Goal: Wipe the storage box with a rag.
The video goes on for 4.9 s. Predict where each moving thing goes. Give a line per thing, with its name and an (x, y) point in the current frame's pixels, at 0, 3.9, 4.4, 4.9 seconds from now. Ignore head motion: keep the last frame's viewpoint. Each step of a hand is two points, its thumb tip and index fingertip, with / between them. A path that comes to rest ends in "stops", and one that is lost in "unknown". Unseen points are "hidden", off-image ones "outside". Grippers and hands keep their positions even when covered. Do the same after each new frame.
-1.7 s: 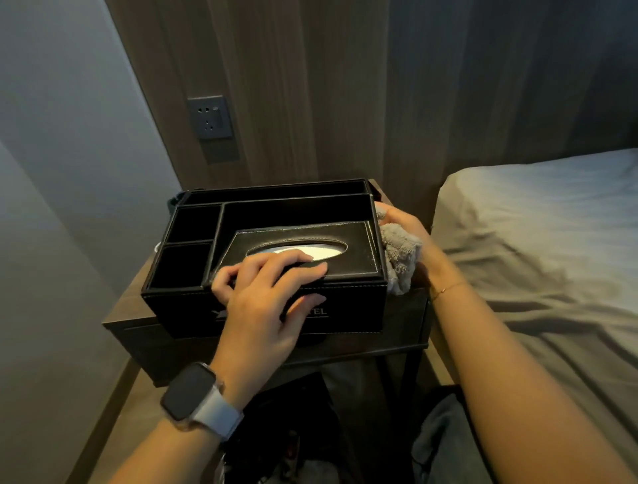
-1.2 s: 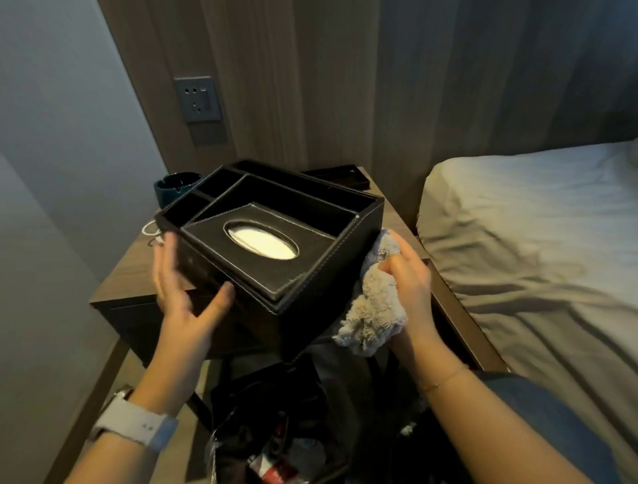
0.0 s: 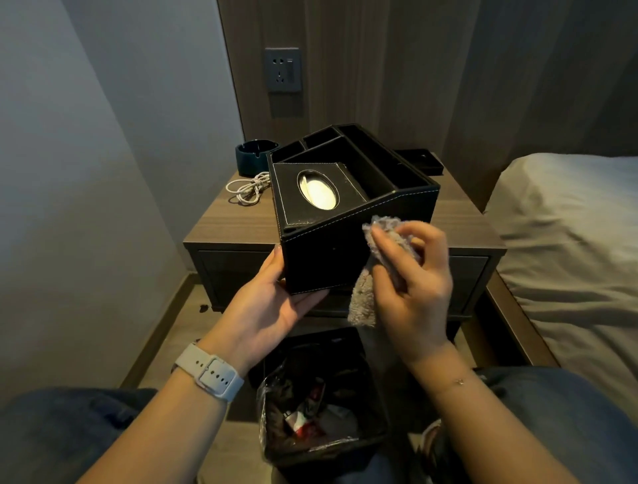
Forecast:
black leather storage box: (344, 205) hidden hidden (293, 210)
grey fluffy rag: (377, 267) hidden hidden (321, 229)

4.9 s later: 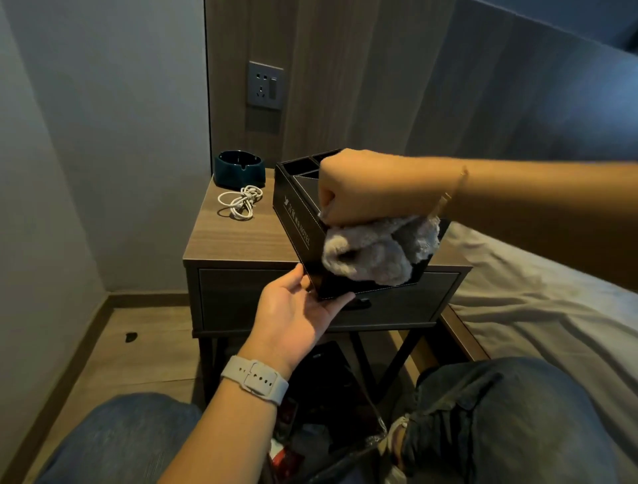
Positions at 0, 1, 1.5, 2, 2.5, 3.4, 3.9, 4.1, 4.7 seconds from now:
black leather storage box: (324, 230) (367, 224) (367, 220) (350, 211) (367, 228) (334, 224) stops
grey fluffy rag: (379, 250) (375, 326) (403, 325) (450, 308) (435, 313) (369, 242) (451, 209) (423, 228) (435, 232)
left hand: (306, 265)/(334, 261) (310, 273)/(329, 266) (274, 260)/(267, 241) (428, 197)/(418, 188) (361, 210)/(363, 235) (351, 194)/(349, 206) (362, 222)/(357, 225) (368, 239)/(361, 226) (362, 263)/(355, 241)
right hand: (321, 213)/(327, 214) (370, 304)/(365, 286) (410, 299)/(408, 279) (465, 274)/(464, 265) (443, 277)/(445, 265) (377, 233)/(388, 210) (460, 191)/(458, 163) (441, 203)/(435, 181) (466, 202)/(460, 175)

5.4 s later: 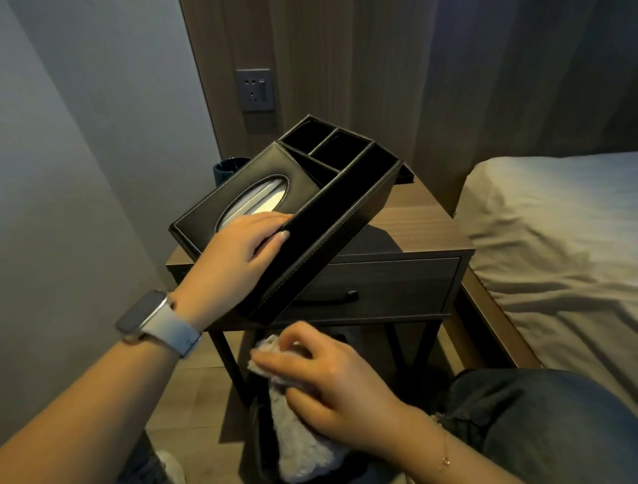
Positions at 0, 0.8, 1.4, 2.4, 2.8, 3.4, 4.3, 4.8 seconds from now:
black leather storage box: (289, 210) (303, 223) (269, 226) (258, 233) (252, 237) (244, 244) (257, 244) (269, 243)
grey fluffy rag: (294, 419) (277, 312) (376, 294) (346, 358) (348, 354) (370, 239) (409, 312) (345, 292)
left hand: (288, 232)/(301, 225) (292, 183)/(297, 191) (275, 181)/(295, 179) (315, 256)/(306, 263) (319, 264)/(305, 268) (314, 283)/(308, 279) (299, 240)/(315, 232) (300, 221)/(309, 221)
right hand: (284, 378)/(254, 345) (287, 294)/(290, 269) (388, 261)/(393, 242) (349, 307)/(346, 313) (351, 312)/(354, 291) (374, 206)/(363, 193) (401, 264)/(393, 243) (356, 265)/(352, 247)

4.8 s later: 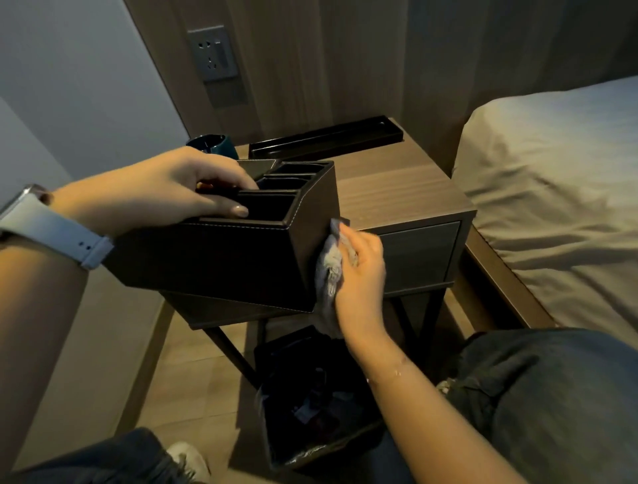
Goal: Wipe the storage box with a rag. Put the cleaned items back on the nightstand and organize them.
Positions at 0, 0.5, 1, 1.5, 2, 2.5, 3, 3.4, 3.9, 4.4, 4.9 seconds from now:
black leather storage box: (234, 234) (223, 229) (296, 207) (298, 200) (355, 182) (355, 182) (355, 182) (360, 177) (386, 188) (384, 177) (394, 167)
grey fluffy rag: (329, 279) (318, 320) (373, 337) (336, 331) (338, 331) (229, 236) stops
long black tray: (327, 140) (327, 140) (327, 140) (327, 140) (327, 140) (327, 140) (327, 140) (327, 140) (327, 140) (318, 132) (306, 143)
left hand: (250, 210)/(274, 205) (250, 203)/(271, 184) (350, 121)/(338, 121) (182, 228)/(193, 217) (233, 239)/(239, 213) (115, 223)/(124, 210) (235, 121)/(243, 113) (287, 137)/(295, 152) (306, 135)/(308, 144) (307, 154)/(309, 140) (303, 160)/(306, 158)
right hand: (341, 245)/(335, 225) (316, 280)/(311, 257) (379, 291)/(375, 270) (317, 305)/(322, 287) (287, 312)/(276, 288) (163, 218)/(158, 214) (288, 100)/(277, 75) (389, 143)/(384, 91) (440, 108)/(433, 75) (415, 98)/(422, 74) (461, 119)/(473, 132)

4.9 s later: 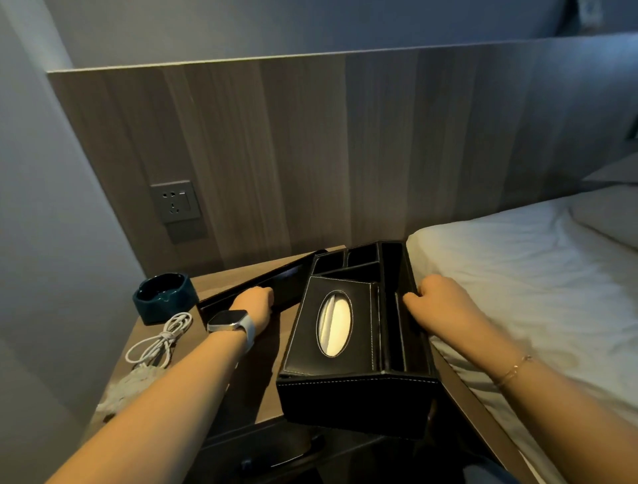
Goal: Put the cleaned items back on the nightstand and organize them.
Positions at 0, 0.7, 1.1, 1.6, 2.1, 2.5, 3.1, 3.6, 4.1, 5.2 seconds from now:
black leather storage box: (357, 334) (338, 281) (289, 236) (272, 269) (284, 261) (298, 255) (291, 258) stops
long black tray: (269, 289) (296, 346) (296, 346) (296, 346) (296, 346) (296, 346) (296, 346) (296, 346) (296, 346) (291, 332)
coiled white cable: (159, 341) (159, 341) (159, 341) (159, 341) (163, 339) (165, 337) (168, 334) (165, 292) (255, 263) (239, 259)
teal ceramic ashtray: (165, 297) (165, 297) (165, 297) (165, 297) (165, 297) (165, 297) (165, 297) (165, 297) (165, 297) (124, 310)
left hand: (266, 305)/(268, 300) (209, 292)/(217, 293) (209, 240)/(209, 243) (214, 275)/(220, 281) (231, 272)/(233, 279) (245, 264)/(248, 272) (165, 323)/(153, 328) (164, 299)/(157, 303) (241, 256)/(241, 254) (119, 317)/(115, 316)
right hand: (408, 295)/(420, 312) (339, 200)/(349, 213) (276, 175)/(280, 178) (282, 203)/(275, 206) (340, 248)/(333, 258) (352, 249)/(349, 248) (259, 307)/(251, 294) (252, 307)/(243, 295) (297, 273)/(288, 262) (284, 357)/(284, 348)

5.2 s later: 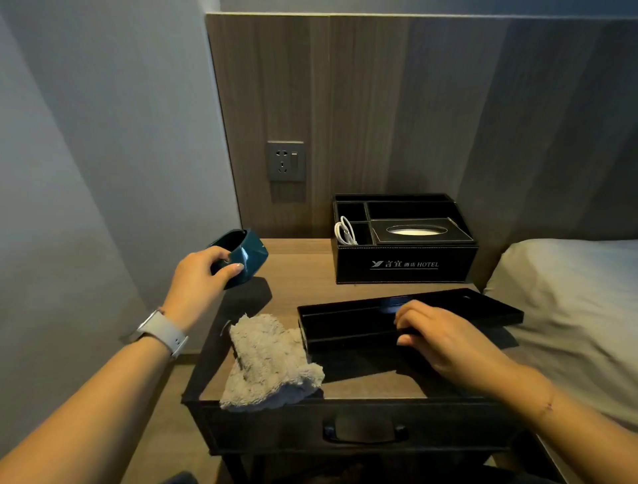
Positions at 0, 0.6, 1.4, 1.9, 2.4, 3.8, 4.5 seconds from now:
grey fluffy rag: (269, 364) (269, 364) (269, 364) (269, 364) (370, 308) (386, 319) (385, 315)
long black tray: (404, 319) (288, 221) (236, 278) (254, 303) stops
teal ceramic ashtray: (239, 256) (172, 306) (110, 323) (175, 305) (196, 310) (284, 258) (313, 247)
left hand: (239, 262)/(234, 260) (168, 314)/(168, 307) (112, 332)/(105, 326) (181, 316)/(175, 307) (203, 323)/(198, 312) (290, 259)/(285, 253) (314, 256)/(309, 250)
right hand: (398, 343)/(394, 333) (290, 215)/(295, 206) (268, 277)/(265, 269) (229, 337)/(243, 299) (368, 321)/(351, 296) (364, 288)/(355, 269) (380, 318)/(378, 284)

